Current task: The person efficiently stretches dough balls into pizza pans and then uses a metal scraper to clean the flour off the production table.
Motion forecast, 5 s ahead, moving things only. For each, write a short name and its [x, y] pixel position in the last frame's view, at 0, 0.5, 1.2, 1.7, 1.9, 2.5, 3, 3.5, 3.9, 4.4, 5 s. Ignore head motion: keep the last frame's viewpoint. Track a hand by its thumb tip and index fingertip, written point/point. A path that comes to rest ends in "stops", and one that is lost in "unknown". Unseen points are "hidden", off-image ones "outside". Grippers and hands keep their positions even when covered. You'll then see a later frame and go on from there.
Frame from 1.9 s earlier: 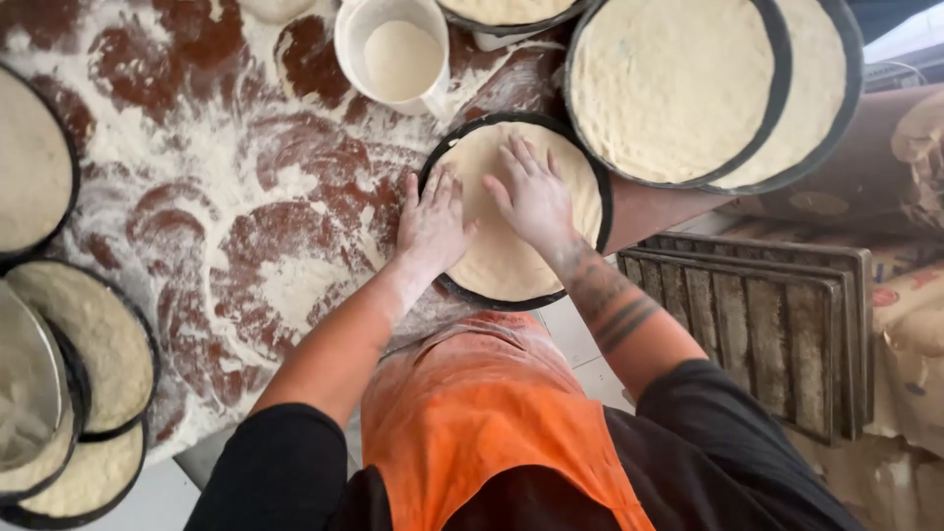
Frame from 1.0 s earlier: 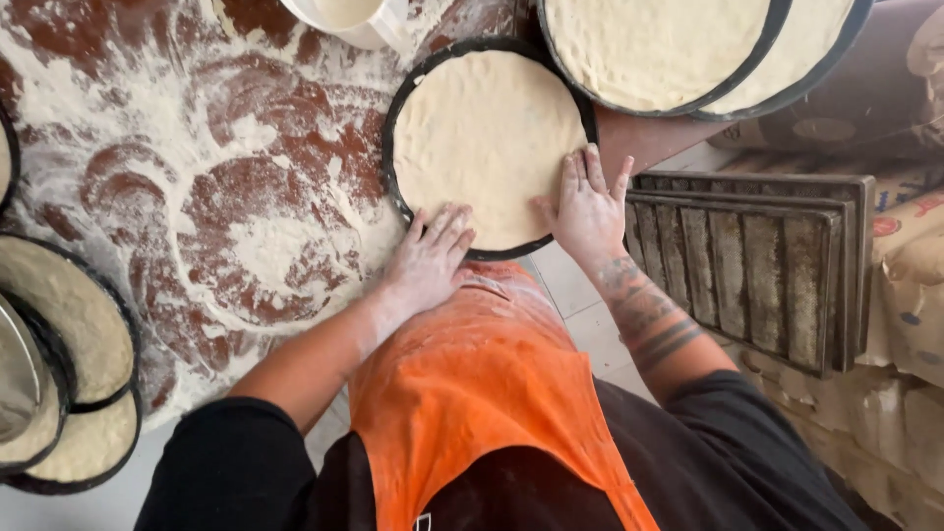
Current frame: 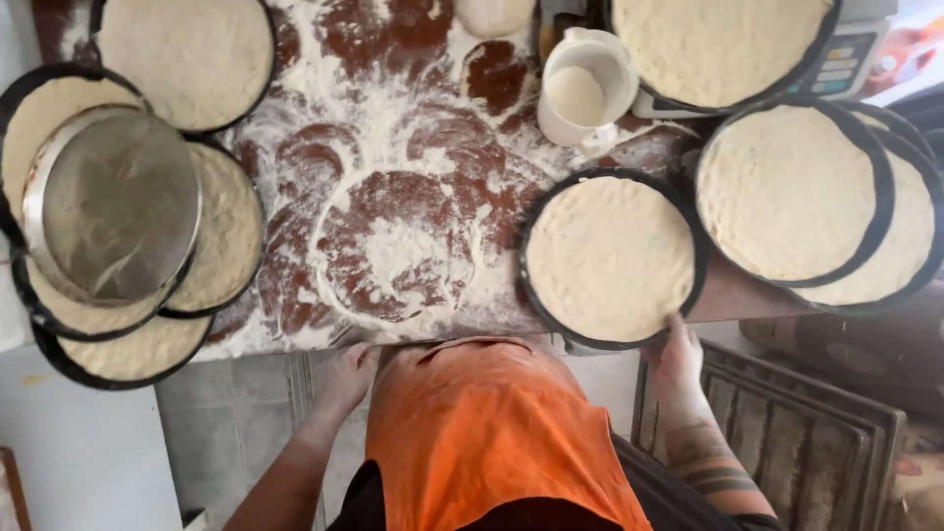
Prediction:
black pizza pan with dough: [612, 260] [584, 250] stops
piece of pizza dough: [494, 15] [494, 15] [494, 15] [494, 15] [494, 15] [494, 15] [494, 15] [494, 15] [494, 15] [494, 15] outside
left hand: [376, 352]/[374, 350] [187, 339]/[188, 337] [252, 387]/[267, 387] [300, 457]/[310, 454] [282, 451]/[291, 449] [219, 503]/[238, 498] [222, 495]/[241, 485] [233, 492]/[251, 487] [258, 459]/[270, 449] [320, 460]/[329, 454] [351, 485]/[363, 489]
right hand: [673, 311]/[671, 318] [698, 332]/[702, 333] [434, 189]/[449, 182] [451, 306]/[459, 254] [447, 335]/[458, 275] [392, 224]/[415, 200] [290, 264]/[293, 230] [343, 274]/[372, 240] [386, 285]/[386, 250] [474, 58]/[478, 45] outside

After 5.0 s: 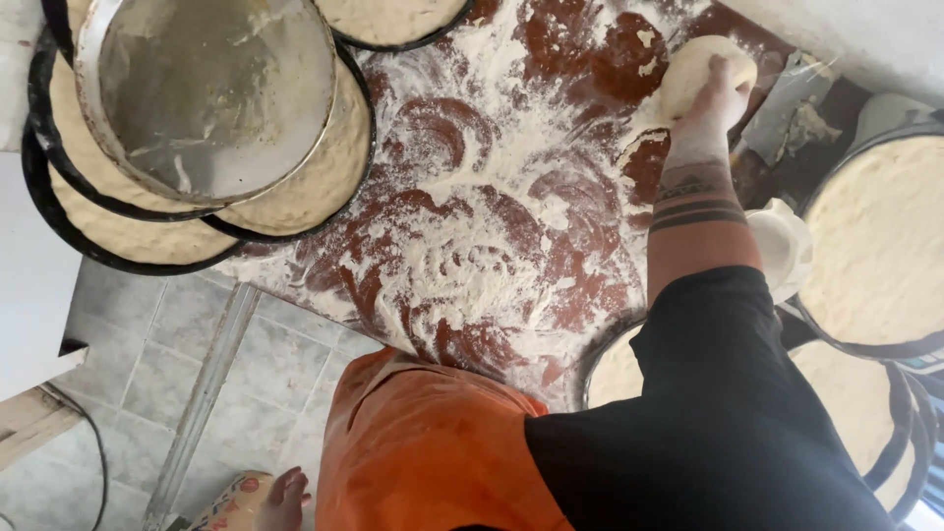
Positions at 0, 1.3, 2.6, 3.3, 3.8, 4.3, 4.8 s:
piece of pizza dough: [705, 80] [450, 267] [470, 264] [458, 280] [458, 263] [475, 254] [458, 265]
left hand: [299, 470]/[304, 470] [221, 394]/[227, 385] [450, 251]/[458, 213] [411, 321]/[415, 307] [385, 305]/[387, 288] [467, 251]/[484, 208] [474, 274]/[498, 240]
right hand: [723, 58]/[731, 68] [437, 247]/[478, 229] [489, 275]/[520, 262] [479, 307]/[490, 286] [412, 227]/[456, 195] [408, 300]/[428, 268] [506, 276]/[510, 257]

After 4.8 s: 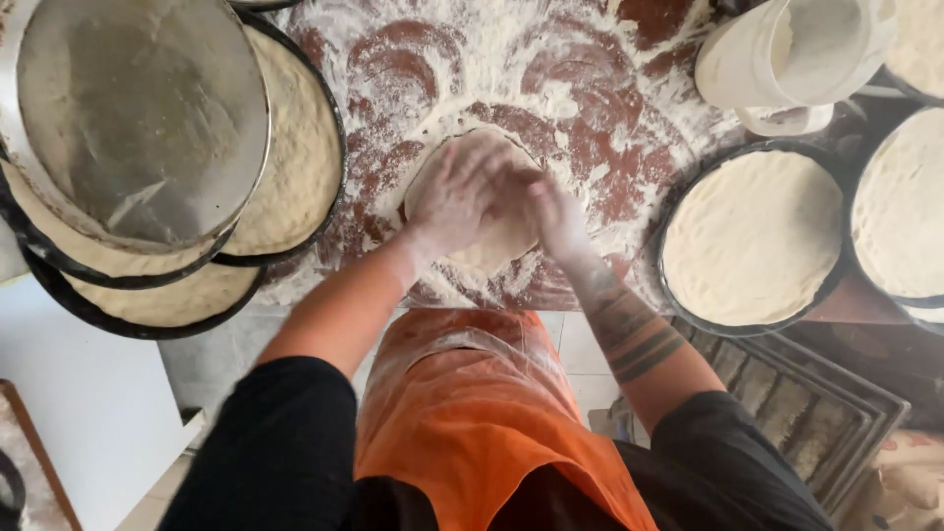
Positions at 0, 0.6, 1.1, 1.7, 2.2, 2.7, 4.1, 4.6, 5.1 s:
piece of pizza dough: [475, 199] [486, 194] [483, 192] [485, 194] [480, 202] [479, 200] [499, 198] stops
left hand: [496, 202]/[505, 155] [552, 239]/[560, 190] [496, 202]/[507, 159] [526, 273]/[534, 224] [514, 291]/[531, 261] [489, 198]/[487, 140] unknown
right hand: [529, 189]/[525, 167] [603, 220]/[583, 213] [482, 212]/[509, 150] [526, 265]/[548, 228] [499, 212]/[503, 159] [487, 186]/[495, 137] outside outside outside

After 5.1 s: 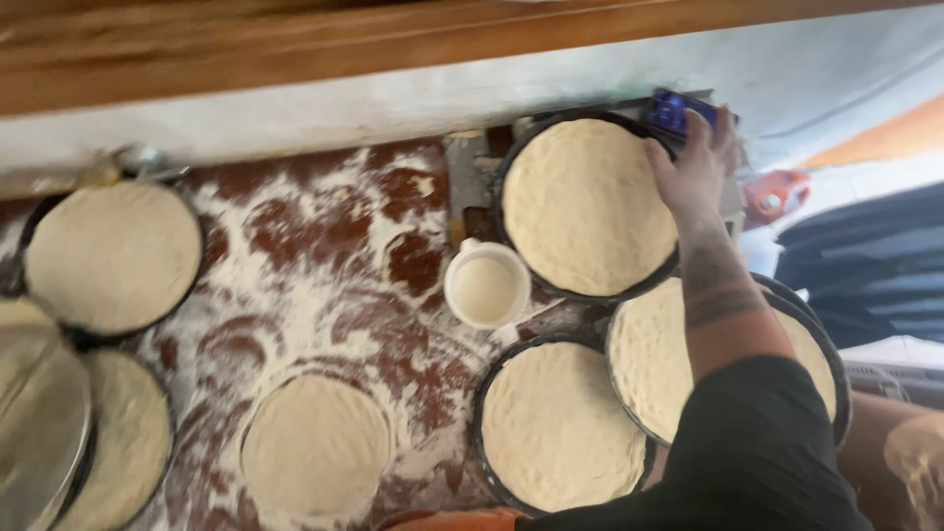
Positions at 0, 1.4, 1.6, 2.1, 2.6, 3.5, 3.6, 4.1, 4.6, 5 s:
piece of pizza dough: [316, 447] [315, 437] [313, 436] [332, 433] [281, 467] [291, 421] [289, 422] [292, 420] [301, 423] [319, 419]
right hand: [647, 146]/[684, 114] [310, 438]/[328, 392] [316, 433]/[337, 388] [346, 422]/[377, 401] [311, 448]/[311, 438] [250, 403]/[272, 359] [243, 402]/[265, 355] [200, 486]/[205, 433] [280, 418]/[304, 369] [310, 442]/[321, 396]

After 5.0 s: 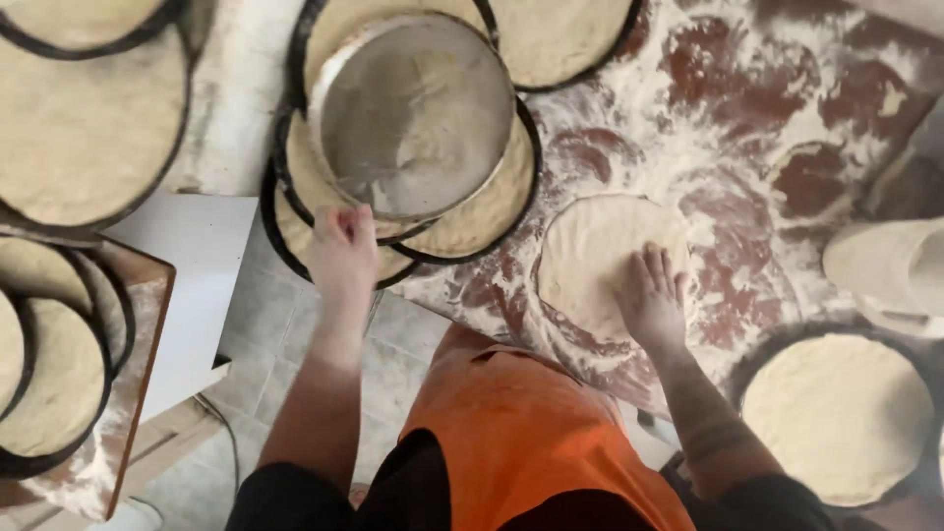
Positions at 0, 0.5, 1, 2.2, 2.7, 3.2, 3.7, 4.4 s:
piece of pizza dough: [611, 265] [614, 261] [614, 261] [616, 260] [619, 295] [642, 305] [777, 135] [785, 237]
silver metal pizza pan: [411, 118] [399, 109] [752, 95] [782, 74] stops
left hand: [367, 208]/[355, 220] [316, 154]/[312, 152] [645, 118]/[634, 124] [582, 230]/[565, 245] [592, 280]/[586, 268] [604, 275]/[613, 254] [692, 117]/[701, 86] [760, 324]/[792, 319]
right hand: [608, 283]/[639, 249] [662, 344]/[677, 326] [684, 328]/[697, 312] [672, 288]/[651, 291] [666, 307]/[651, 297] [712, 323]/[710, 286] [866, 200]/[853, 173] [821, 258]/[784, 241]

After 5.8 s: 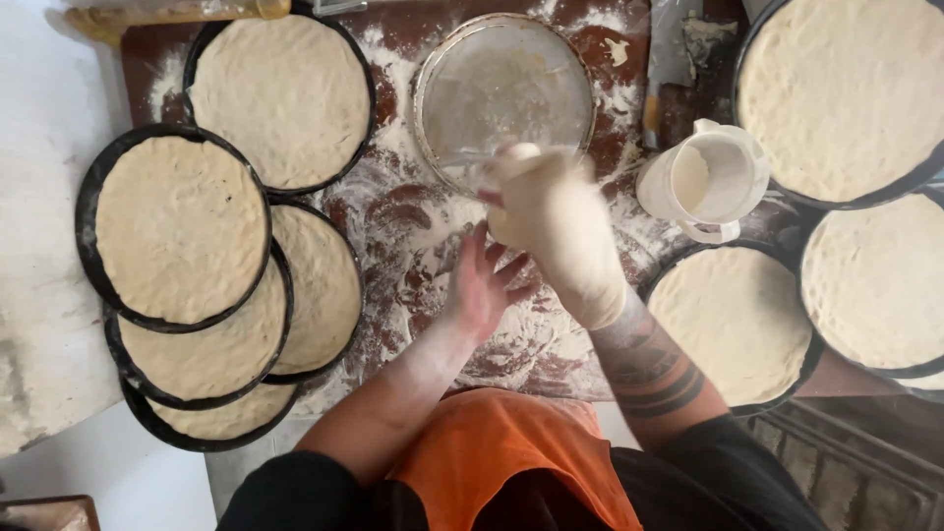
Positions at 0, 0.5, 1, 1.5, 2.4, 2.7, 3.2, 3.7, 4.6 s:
piece of pizza dough: [561, 233] [491, 245] [506, 213] [506, 116] [510, 226] [501, 312] [502, 313] [502, 308] [501, 305]
silver metal pizza pan: [503, 105] [503, 105] [503, 105] [503, 105] [513, 228] [503, 315] stops
left hand: [472, 225]/[486, 216] [474, 201]/[496, 202] [445, 137]/[486, 144] [454, 143]/[459, 151] [437, 259]/[426, 266] [432, 343]/[417, 341] [459, 301]/[443, 294] [494, 310]/[475, 271] [484, 408]/[488, 392]
right hand: [482, 205]/[493, 201] [593, 227]/[522, 228] [617, 180]/[589, 165] [561, 158]/[562, 155] [583, 275]/[587, 285] [570, 358]/[580, 363] [538, 290]/[553, 290] [500, 303]/[524, 264] [508, 420]/[500, 394]

